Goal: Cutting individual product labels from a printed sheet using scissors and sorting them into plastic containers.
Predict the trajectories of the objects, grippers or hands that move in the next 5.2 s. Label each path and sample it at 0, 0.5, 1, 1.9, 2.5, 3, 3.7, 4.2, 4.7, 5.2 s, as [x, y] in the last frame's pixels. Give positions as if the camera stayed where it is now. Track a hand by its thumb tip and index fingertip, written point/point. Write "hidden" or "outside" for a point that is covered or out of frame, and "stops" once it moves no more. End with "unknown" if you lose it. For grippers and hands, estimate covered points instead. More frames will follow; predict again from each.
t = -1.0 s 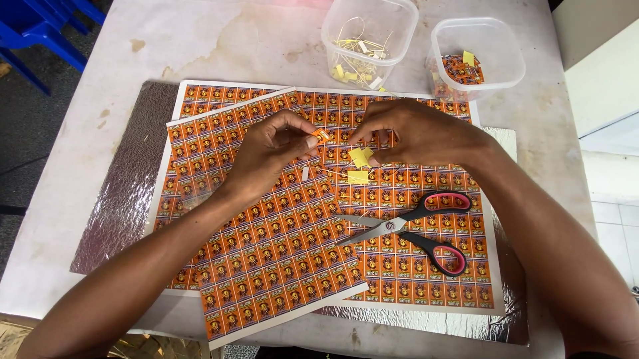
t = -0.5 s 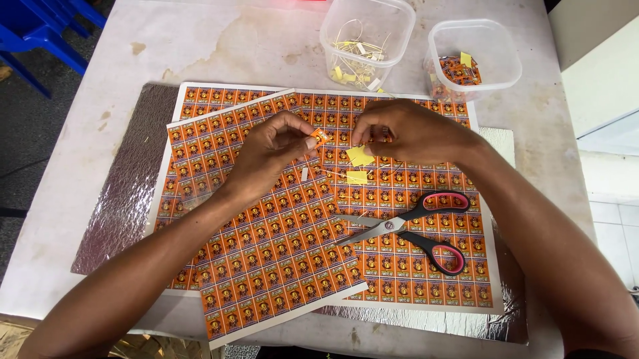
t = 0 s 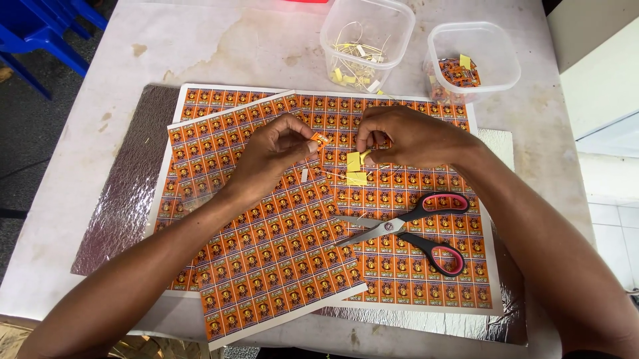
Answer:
small stack of cut orange labels: [319, 139] [320, 138] [312, 128] [305, 123] [310, 131] [311, 134] [313, 136] [323, 158] [310, 135] [315, 138]
yellow-backed cut label: [365, 157] [363, 139] [312, 123] hidden hidden hidden hidden hidden hidden hidden
yellow-backed cut label: [353, 162] [353, 162] [353, 162] [353, 162] [353, 159] [353, 154] [362, 148] [322, 150] hidden hidden
left hand: [313, 148]/[314, 140] [314, 148]/[314, 140] [310, 142]/[308, 132] [308, 136]/[301, 124] [313, 143]/[308, 132] [312, 145]/[309, 133] [315, 147]/[312, 135] [319, 164]/[322, 151] [320, 152]/[316, 143] [314, 143]/[314, 138]
right hand: [367, 159]/[362, 152] [367, 148]/[357, 137] [328, 142]/[316, 144] [335, 125]/[324, 113] [359, 165]/[354, 154] [356, 160]/[354, 148] [367, 156]/[367, 148] [340, 157]/[334, 164] [327, 152]/[315, 148] [340, 168]/[321, 165]

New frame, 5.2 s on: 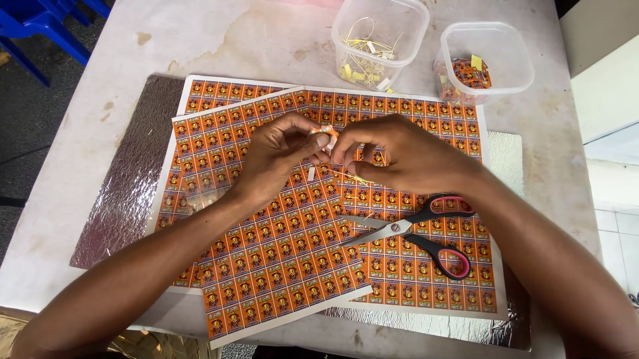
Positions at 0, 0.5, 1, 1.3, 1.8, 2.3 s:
small stack of cut orange labels: [326, 137] [321, 132] [324, 136] [325, 140] [328, 142] [338, 154]
yellow-backed cut label: [360, 178] [366, 174] [372, 166] [362, 148] [332, 139] hidden
left hand: [325, 142]/[324, 136] [321, 139]/[321, 132] [323, 143]/[321, 134] [327, 149]/[326, 138] [334, 158]/[334, 144] [340, 172]/[329, 162]
right hand: [352, 169]/[333, 165] [374, 180]/[350, 169] [376, 173]/[366, 165] [365, 154]/[361, 144] [345, 158]/[339, 155] [340, 163]/[331, 130]

